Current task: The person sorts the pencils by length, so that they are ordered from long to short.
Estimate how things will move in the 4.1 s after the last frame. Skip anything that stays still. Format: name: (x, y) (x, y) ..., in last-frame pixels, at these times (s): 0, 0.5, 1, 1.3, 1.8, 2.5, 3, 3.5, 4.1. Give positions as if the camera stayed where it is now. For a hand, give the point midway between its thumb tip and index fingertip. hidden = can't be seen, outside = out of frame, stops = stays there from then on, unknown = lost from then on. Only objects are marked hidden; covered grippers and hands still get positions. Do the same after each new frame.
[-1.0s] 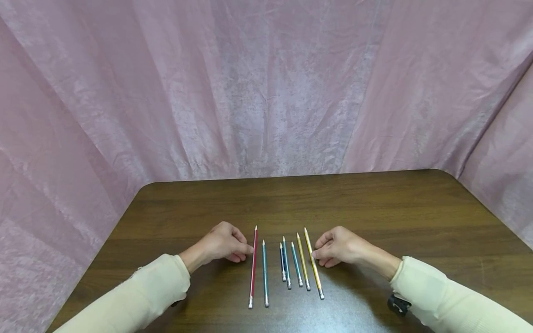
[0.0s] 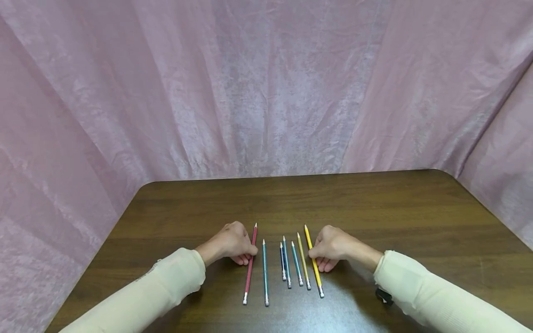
red pencil: (251, 264) (245, 251) (241, 231) (239, 218) (237, 206) stops
long yellow pencil: (314, 261) (311, 244) (302, 221) (291, 212) (280, 206) (274, 204) stops
left hand: (250, 254) (245, 241) (240, 221) (240, 210) (238, 198) stops
right hand: (310, 257) (308, 241) (299, 220) (289, 211) (278, 205) (273, 203) stops

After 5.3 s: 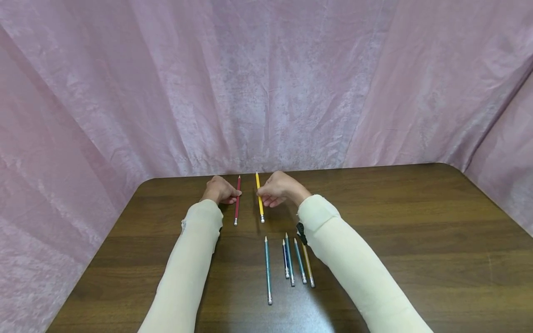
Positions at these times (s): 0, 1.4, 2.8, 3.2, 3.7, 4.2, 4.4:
long yellow pencil: (260, 197) (249, 198) stops
left hand: (236, 193) (237, 193) (236, 194) (237, 193) (237, 192) (242, 185) (242, 182)
right hand: (258, 196) (248, 197) (245, 201) (245, 201) (246, 199) (251, 196) (254, 190)

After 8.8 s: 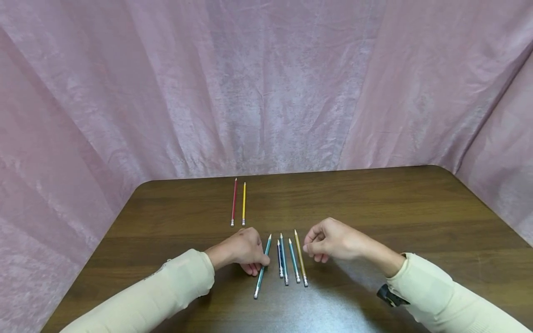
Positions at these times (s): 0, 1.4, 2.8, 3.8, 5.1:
long teal pencil: (263, 266) (249, 242) (244, 238) (242, 238) (245, 230)
medium teal pencil: (284, 259) (284, 259) (284, 259) (281, 258) (300, 239)
left hand: (261, 264) (248, 240) (242, 235) (240, 235) (243, 228)
right hand: (302, 251) (291, 253) (281, 255) (278, 254) (297, 238)

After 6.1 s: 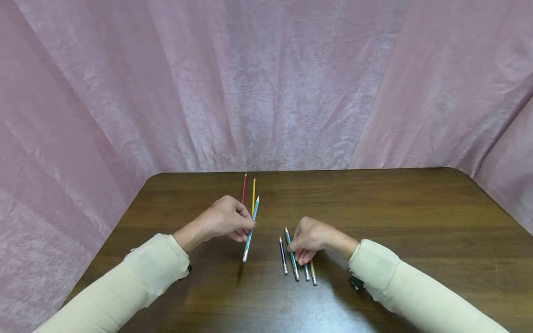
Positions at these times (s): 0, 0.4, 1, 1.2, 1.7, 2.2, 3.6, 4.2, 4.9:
long teal pencil: (252, 228) (251, 229) (257, 228) (257, 229) (255, 228) (257, 221) (267, 198) stops
shorter yellow pencil: (312, 268) (312, 268) (312, 268) (312, 257) (311, 252) (308, 231) (288, 202) stops
left hand: (250, 227) (249, 227) (256, 227) (257, 226) (254, 226) (255, 220) (267, 197) (264, 194) (262, 197)
right hand: (288, 250) (287, 251) (304, 250) (306, 251) (307, 247) (303, 226) (286, 203) stops

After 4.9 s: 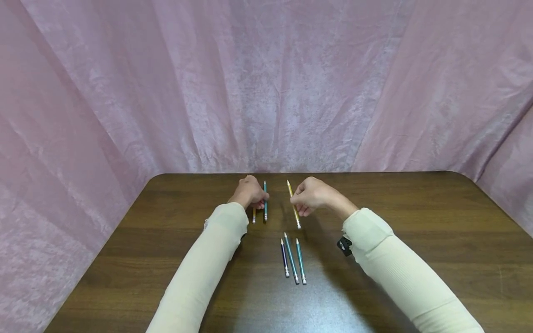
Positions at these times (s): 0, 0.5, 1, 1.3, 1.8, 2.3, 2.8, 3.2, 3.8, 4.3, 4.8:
shorter yellow pencil: (294, 203) (295, 203) (293, 203) (289, 200) (288, 200) (285, 201) (283, 202) (280, 203) stops
right hand: (291, 203) (292, 202) (290, 202) (287, 200) (285, 200) (283, 199) (280, 199) (276, 202) stops

